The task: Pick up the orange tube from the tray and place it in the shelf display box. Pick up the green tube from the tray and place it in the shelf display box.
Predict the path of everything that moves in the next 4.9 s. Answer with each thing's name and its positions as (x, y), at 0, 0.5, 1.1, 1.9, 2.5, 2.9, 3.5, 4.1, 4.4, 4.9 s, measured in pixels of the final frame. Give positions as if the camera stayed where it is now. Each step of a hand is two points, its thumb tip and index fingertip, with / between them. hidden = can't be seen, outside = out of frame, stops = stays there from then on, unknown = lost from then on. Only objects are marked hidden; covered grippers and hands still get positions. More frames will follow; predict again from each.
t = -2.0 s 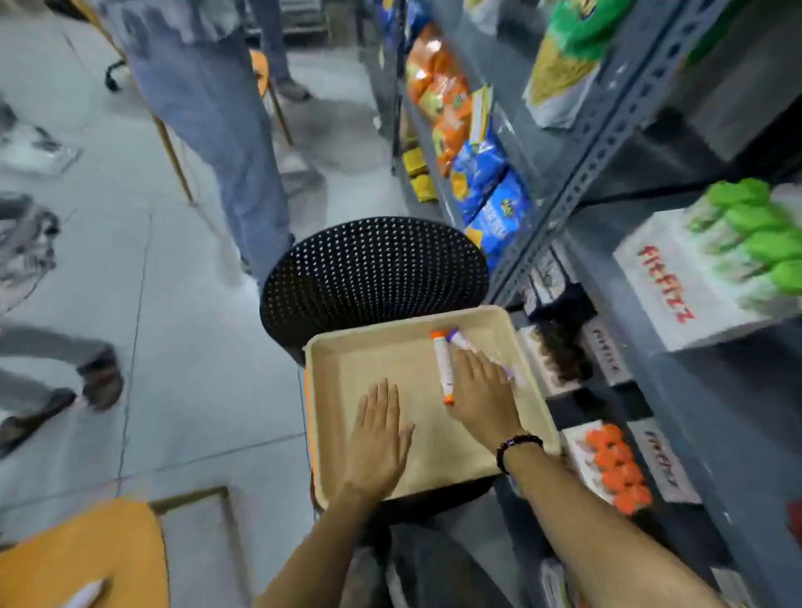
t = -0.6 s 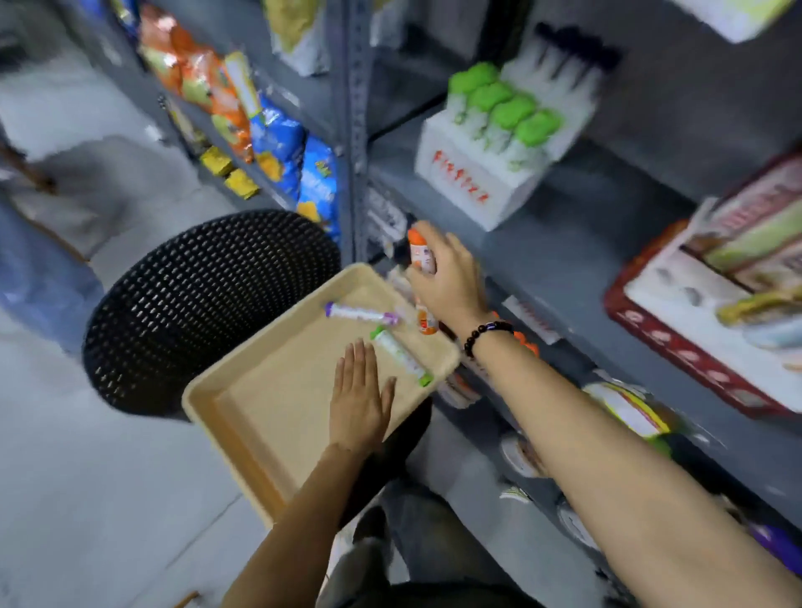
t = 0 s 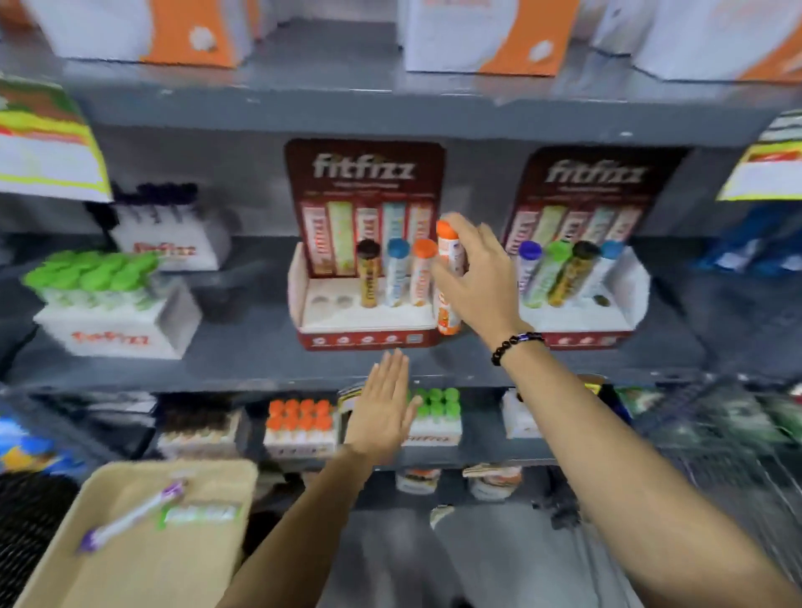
orange-capped tube: (447, 277) (605, 274) (647, 270) (628, 270) (620, 273) stops
green-capped tube: (198, 514) (198, 514) (198, 514) (198, 514) (198, 514) (198, 514) (198, 514) (197, 521) (190, 520) (165, 419)
left hand: (415, 390)/(401, 375) (501, 367)/(470, 339) (502, 368)/(472, 338) (501, 369)/(472, 338) (492, 372)/(468, 342) (359, 440)/(333, 408) (184, 577)/(145, 592) (194, 582)/(189, 602) (195, 580)/(189, 602) (210, 513)/(167, 515)
right hand: (437, 260)/(446, 219) (599, 256)/(619, 216) (655, 262)/(650, 228) (651, 255)/(632, 231) (643, 245)/(639, 214) (374, 305)/(358, 276) (158, 482)/(150, 481) (175, 521)/(158, 508) (165, 511)/(150, 511) (148, 403)/(132, 383)

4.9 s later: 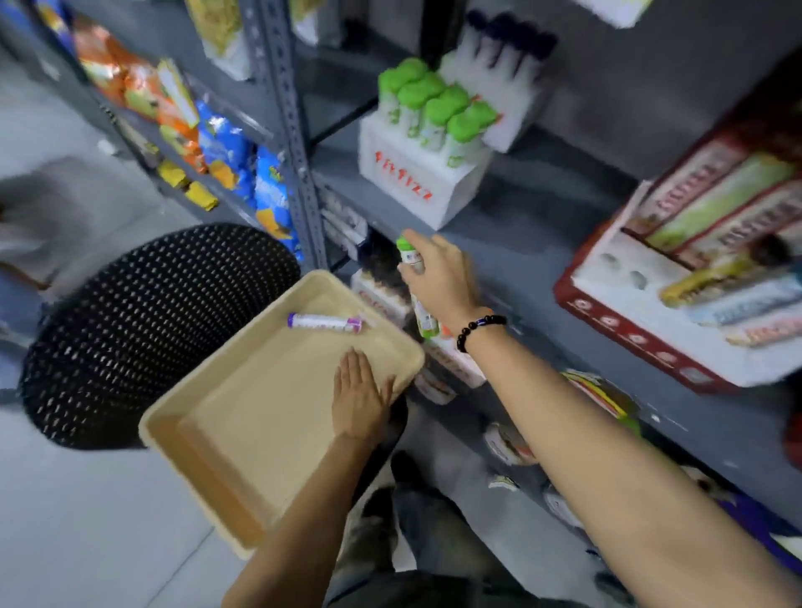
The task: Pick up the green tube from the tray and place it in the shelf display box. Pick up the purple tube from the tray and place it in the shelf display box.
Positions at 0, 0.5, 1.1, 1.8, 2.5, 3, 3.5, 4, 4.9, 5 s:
green-capped tube: (417, 288) (714, 240) (740, 229) (708, 246) (695, 254) (681, 261) stops
purple-capped tube: (325, 323) (325, 323) (325, 323) (325, 323) (325, 323) (325, 323) (325, 323) (315, 323) (331, 314) (340, 298)
left hand: (388, 376)/(357, 351) (541, 296)/(522, 255) (542, 300)/(523, 259) (544, 302)/(526, 260) (546, 303)/(528, 260) (527, 308)/(517, 266) (370, 356)/(350, 356) (342, 395)/(319, 404) (350, 397)/(321, 401) (350, 392)/(317, 393)
right hand: (408, 262)/(404, 234) (731, 202)/(772, 156) (749, 218)/(770, 168) (751, 222)/(738, 179) (720, 237)/(724, 197) (722, 190)/(735, 137) (380, 249)/(359, 237) (303, 321)/(302, 326) (316, 298)/(294, 280) (327, 282)/(309, 257)

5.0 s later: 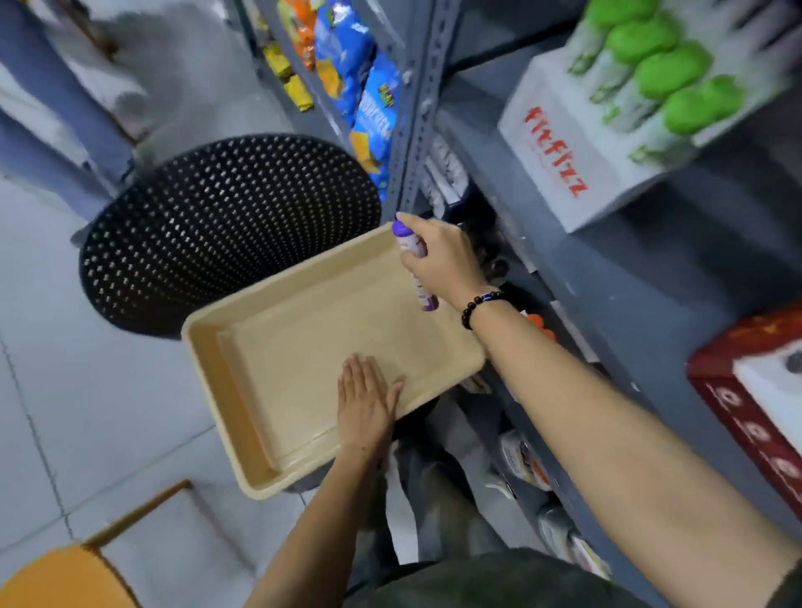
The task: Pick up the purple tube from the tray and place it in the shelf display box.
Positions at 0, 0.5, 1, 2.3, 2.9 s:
purple-capped tube: (416, 265) (745, 284) outside outside outside
left hand: (397, 377)/(360, 357) (598, 338)/(550, 272) (673, 346)/(659, 284) (674, 352)/(666, 285) (675, 351)/(666, 285)
right hand: (414, 249)/(402, 213) outside outside outside outside

